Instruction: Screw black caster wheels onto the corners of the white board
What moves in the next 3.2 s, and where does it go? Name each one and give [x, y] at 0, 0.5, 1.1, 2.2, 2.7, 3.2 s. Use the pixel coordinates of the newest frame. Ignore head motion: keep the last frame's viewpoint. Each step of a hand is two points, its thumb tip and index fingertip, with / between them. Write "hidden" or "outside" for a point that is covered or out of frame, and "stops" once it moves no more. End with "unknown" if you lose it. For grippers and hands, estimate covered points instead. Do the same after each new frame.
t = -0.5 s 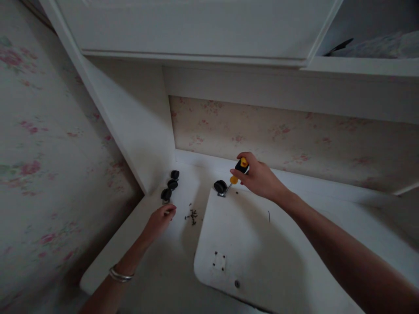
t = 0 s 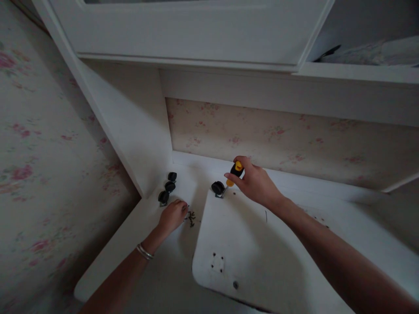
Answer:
yellow and black screwdriver: [234, 176] [237, 173] [264, 207] hidden hidden hidden
small dark screw: hidden hidden [185, 218] [195, 211] [195, 209] hidden
left hand: [187, 208]/[188, 210] [178, 219]/[180, 221] [184, 220]/[183, 223] [196, 212]/[195, 213] [198, 210]/[198, 215] [201, 212]/[201, 212]
right hand: [228, 174]/[234, 164] [231, 166]/[235, 157] [266, 204]/[270, 196] unknown

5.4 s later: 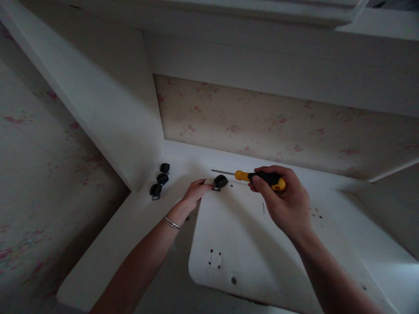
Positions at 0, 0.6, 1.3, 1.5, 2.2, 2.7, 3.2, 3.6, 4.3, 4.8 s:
yellow and black screwdriver: [251, 178] [215, 160] [215, 160] [213, 161] [218, 156] [215, 160] stops
small dark screw: [213, 170] [212, 186] [211, 187] [212, 187] hidden hidden hidden hidden hidden hidden
right hand: [255, 177]/[261, 171] [214, 152]/[212, 148] [214, 153]/[212, 149] [212, 152]/[211, 149] [216, 146]/[215, 142] [213, 151]/[213, 148] [213, 151]/[213, 149] stops

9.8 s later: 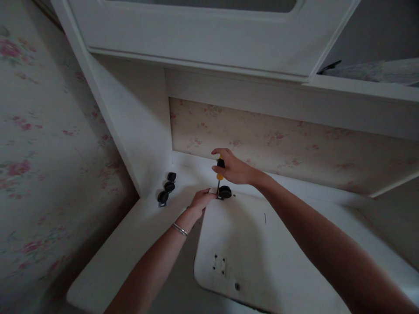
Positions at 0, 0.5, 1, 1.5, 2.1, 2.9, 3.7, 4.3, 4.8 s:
yellow and black screwdriver: [220, 173] [220, 172] [222, 173] [223, 173] [223, 173] [223, 172] [274, 239] [285, 245] [274, 246]
small dark screw: hidden hidden hidden hidden hidden [183, 207] [213, 218] [220, 221] [218, 220]
right hand: [214, 166]/[213, 155] [214, 166]/[216, 158] [216, 169]/[216, 157] [220, 172]/[219, 155] [220, 170]/[220, 157] [219, 166]/[220, 156] [287, 251]/[301, 239] [299, 260]/[314, 249] [290, 265]/[298, 259]

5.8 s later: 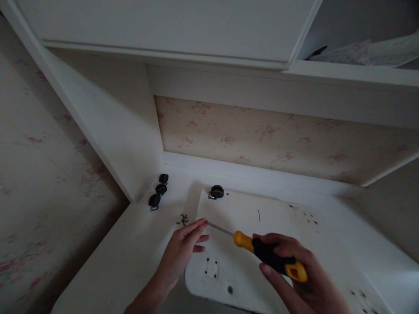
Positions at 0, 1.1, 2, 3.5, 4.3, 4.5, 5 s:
yellow and black screwdriver: [255, 247] [230, 187] [209, 176] stops
left hand: [203, 224]/[206, 219] [193, 229]/[193, 219] [191, 232]/[193, 224] [192, 234]/[194, 226] stops
right hand: [267, 263]/[273, 255] [229, 184]/[233, 180] [203, 170]/[205, 165] [203, 167]/[200, 159] [205, 167]/[203, 160] [204, 169]/[204, 161] [206, 171]/[205, 164]

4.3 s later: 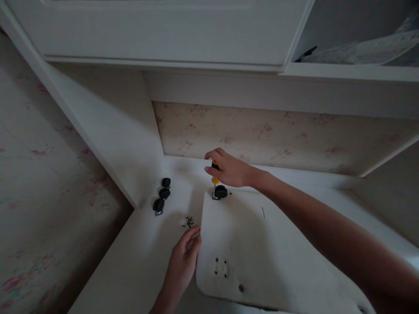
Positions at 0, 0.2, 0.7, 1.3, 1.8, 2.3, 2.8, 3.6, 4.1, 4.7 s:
right hand: [208, 169]/[206, 162] [207, 171]/[207, 163] [210, 172]/[208, 165] [211, 177]/[208, 168] [208, 177]/[211, 164] [208, 177]/[212, 166] [208, 176]/[214, 165] [205, 175]/[215, 163] [205, 170]/[214, 162] [208, 166]/[214, 159]

